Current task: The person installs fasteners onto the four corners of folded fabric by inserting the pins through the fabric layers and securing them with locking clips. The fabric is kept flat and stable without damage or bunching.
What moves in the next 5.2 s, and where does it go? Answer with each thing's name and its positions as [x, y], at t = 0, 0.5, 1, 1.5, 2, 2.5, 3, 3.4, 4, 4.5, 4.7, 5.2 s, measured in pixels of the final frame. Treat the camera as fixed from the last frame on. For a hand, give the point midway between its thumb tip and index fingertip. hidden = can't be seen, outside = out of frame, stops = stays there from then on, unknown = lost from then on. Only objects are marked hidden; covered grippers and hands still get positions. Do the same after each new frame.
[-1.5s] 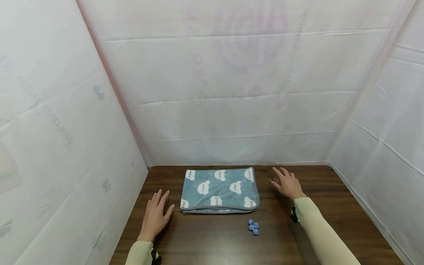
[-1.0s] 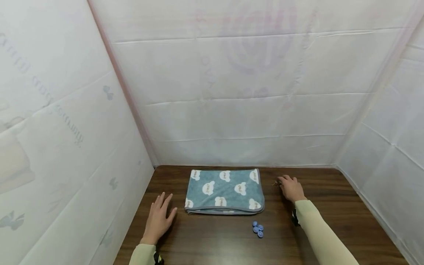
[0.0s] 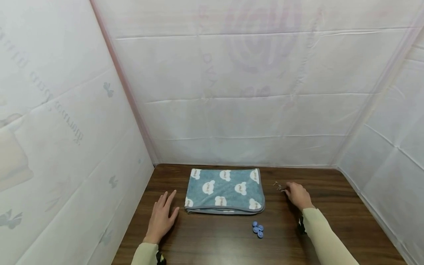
small metal pin: [284, 190] [288, 193] [285, 197] [283, 198] [281, 199] [280, 199] [277, 195] [271, 192] [263, 189] [256, 185] [252, 186] [249, 189]
left hand: [171, 201] [201, 193] [234, 200] [248, 210] [248, 211] [246, 204] [248, 204] [248, 198] [245, 196] [240, 190] stops
right hand: [281, 192] [284, 195] [281, 199] [280, 201] [278, 201] [277, 201] [274, 197] [269, 191] [260, 189] [251, 186] [248, 186] [243, 186]

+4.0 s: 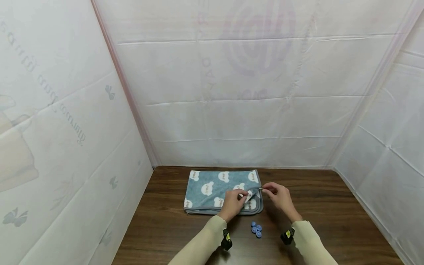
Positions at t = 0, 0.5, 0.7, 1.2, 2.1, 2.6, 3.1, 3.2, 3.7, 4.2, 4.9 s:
small metal pin: [261, 189] [254, 185] [250, 186] [247, 189] hidden hidden hidden hidden hidden hidden hidden
left hand: [243, 196] [238, 190] [237, 190] [237, 189] [238, 190] [238, 192] [240, 208] [245, 213] [253, 225] [251, 226] [246, 217]
right hand: [259, 190] [250, 187] [247, 186] [242, 187] [239, 189] stops

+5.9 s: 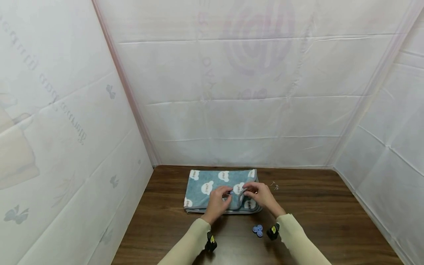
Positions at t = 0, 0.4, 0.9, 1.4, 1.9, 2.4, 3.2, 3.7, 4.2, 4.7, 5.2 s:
left hand: [228, 193] [229, 191] [229, 191] [230, 191] [230, 191] [230, 191] [230, 191] [231, 191] [232, 190] [233, 189] [236, 197]

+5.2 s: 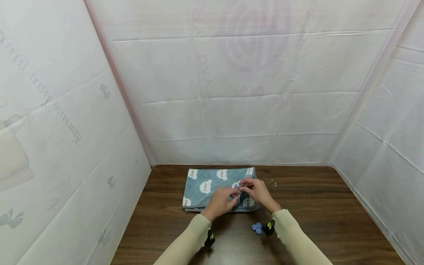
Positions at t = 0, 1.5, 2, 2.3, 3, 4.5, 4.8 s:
left hand: [234, 196] [212, 175] [206, 179] [206, 179] [200, 180] [188, 194] [188, 195]
right hand: [234, 188] [253, 194] [256, 197] [257, 197] [264, 191] [271, 191] [273, 191]

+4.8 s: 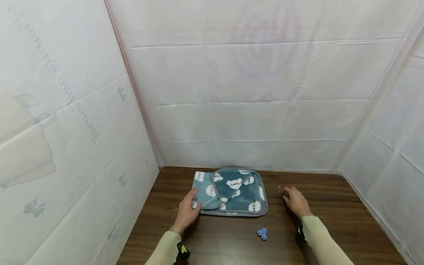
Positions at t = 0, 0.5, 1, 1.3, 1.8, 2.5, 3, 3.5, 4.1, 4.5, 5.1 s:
small metal pin: [282, 191] [287, 192] [297, 196] [302, 199] [304, 201] [303, 202] [306, 205] [306, 206] [306, 207] stops
left hand: [194, 196] [195, 196] [203, 194] [216, 193] [235, 199] [252, 210] [251, 214] [252, 215] [251, 213] [250, 213] [249, 207]
right hand: [279, 196] [283, 198] [293, 200] [299, 203] [301, 205] [300, 205] [303, 208] [303, 210] [302, 210] [304, 211] [305, 212]

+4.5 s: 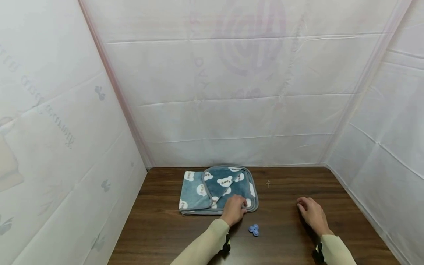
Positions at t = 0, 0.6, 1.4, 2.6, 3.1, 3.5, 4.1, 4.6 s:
small metal pin: [297, 202] [298, 203] [288, 197] [248, 186] [242, 188] hidden hidden hidden
left hand: [242, 210] [240, 204] [237, 194] [233, 190] stops
right hand: [294, 205] [295, 206] [284, 198] [243, 187] [237, 188] stops

